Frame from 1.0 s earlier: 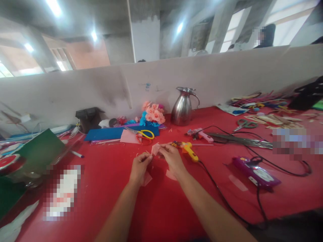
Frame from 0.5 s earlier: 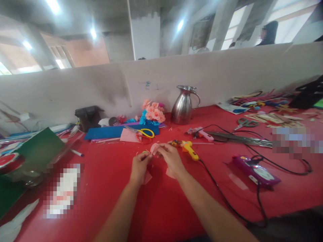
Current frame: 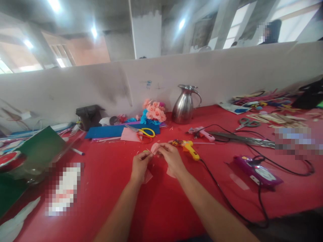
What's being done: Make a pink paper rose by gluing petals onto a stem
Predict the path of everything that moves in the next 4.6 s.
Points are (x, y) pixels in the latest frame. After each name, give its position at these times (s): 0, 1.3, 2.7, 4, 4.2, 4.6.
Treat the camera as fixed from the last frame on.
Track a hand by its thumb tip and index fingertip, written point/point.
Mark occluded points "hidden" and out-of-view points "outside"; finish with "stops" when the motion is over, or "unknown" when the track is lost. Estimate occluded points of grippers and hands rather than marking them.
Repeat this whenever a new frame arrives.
right hand: (157, 146)/(156, 149) (153, 151)/(151, 151) stops

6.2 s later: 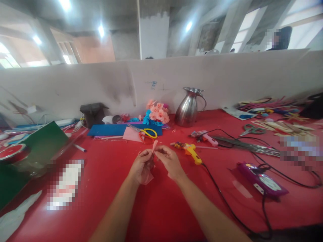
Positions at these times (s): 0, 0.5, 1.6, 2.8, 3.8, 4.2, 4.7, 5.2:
right hand: (156, 152)/(154, 151) (156, 152)/(155, 151) (160, 150)/(158, 154) (153, 154)/(153, 152) (155, 153)/(152, 152) (157, 150)/(154, 149) (178, 142)/(177, 145) (190, 153)/(189, 153)

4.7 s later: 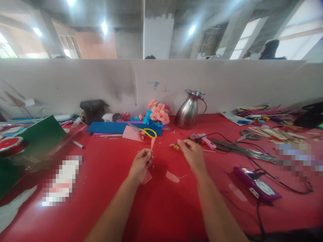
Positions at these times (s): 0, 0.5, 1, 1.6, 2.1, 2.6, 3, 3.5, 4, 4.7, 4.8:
yellow hot glue gun: (181, 147) (189, 148) (180, 147) (170, 150) stops
right hand: (178, 143)/(177, 146) (189, 155)/(187, 155) (174, 149)/(173, 149) (164, 155)/(167, 160) (164, 156)/(163, 157) (163, 156)/(162, 157) (163, 156)/(164, 159) (163, 156)/(162, 157) (165, 155)/(166, 159) stops

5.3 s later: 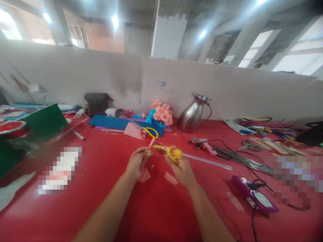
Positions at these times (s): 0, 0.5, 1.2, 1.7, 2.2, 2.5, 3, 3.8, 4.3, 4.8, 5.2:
thin stem with rolled pink paper bud: (151, 143) (152, 143) (152, 143) (152, 144) (152, 144) (152, 144) (152, 144) (146, 141) (159, 149) (155, 147) (155, 145)
yellow hot glue gun: (172, 153) (172, 153) (172, 153) (174, 153) (173, 153) (173, 153) (174, 154) (193, 158) stops
left hand: (149, 151)/(148, 150) (150, 151)/(148, 150) (150, 151)/(148, 150) (150, 152)/(148, 151) (151, 152)/(148, 151) (150, 152)/(148, 151) (150, 152)/(148, 151) (145, 148)/(145, 150) (155, 153)/(154, 156) (155, 151)/(153, 152) (154, 152)/(153, 153)
right hand: (166, 156)/(166, 160) (166, 157)/(167, 163) (167, 157)/(170, 165) (168, 156)/(170, 164) (168, 157)/(169, 163) (168, 157)/(169, 163) (169, 156)/(173, 163) (170, 177)/(169, 178) (176, 180)/(173, 183) (176, 176)/(174, 180) (173, 171)/(171, 174)

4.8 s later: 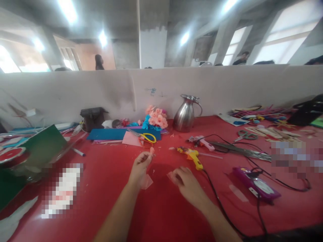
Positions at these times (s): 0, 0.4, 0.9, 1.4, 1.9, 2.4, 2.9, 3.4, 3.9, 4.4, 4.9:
thin stem with rolled pink paper bud: (152, 152) (152, 150) (141, 146) (140, 146) (141, 145) (143, 149) (141, 146) (144, 158) (149, 151) (149, 149) (153, 149)
pink paper petal: (146, 182) (146, 182) (146, 182) (146, 182) (146, 182) (142, 182) (147, 173) (150, 170) (156, 159) stops
left hand: (152, 156)/(151, 157) (152, 156)/(151, 158) (143, 153)/(141, 154) (141, 154)/(139, 154) (142, 154)/(140, 154) (143, 156)/(141, 156) (141, 156)/(140, 157) (143, 167)/(142, 168) (149, 160)/(146, 160) (150, 156)/(148, 157) (154, 157)/(149, 160)
right hand: (177, 177)/(175, 182) (173, 173)/(172, 176) (149, 177)/(146, 181) (145, 180)/(143, 183) (146, 183)/(143, 187) (148, 181)/(145, 185) (149, 169)/(146, 171) (151, 164)/(150, 164) (157, 155)/(158, 155) (156, 156)/(156, 155) (154, 157)/(155, 159)

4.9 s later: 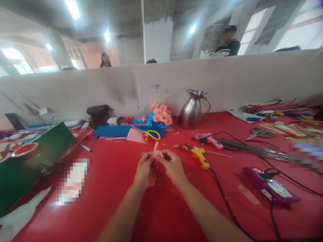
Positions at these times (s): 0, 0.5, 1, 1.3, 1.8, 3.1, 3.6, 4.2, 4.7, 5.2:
pink paper petal: (158, 155) (160, 152) (161, 152) (161, 152) (158, 152) (154, 149) (154, 149) (150, 151) (151, 150) (153, 150)

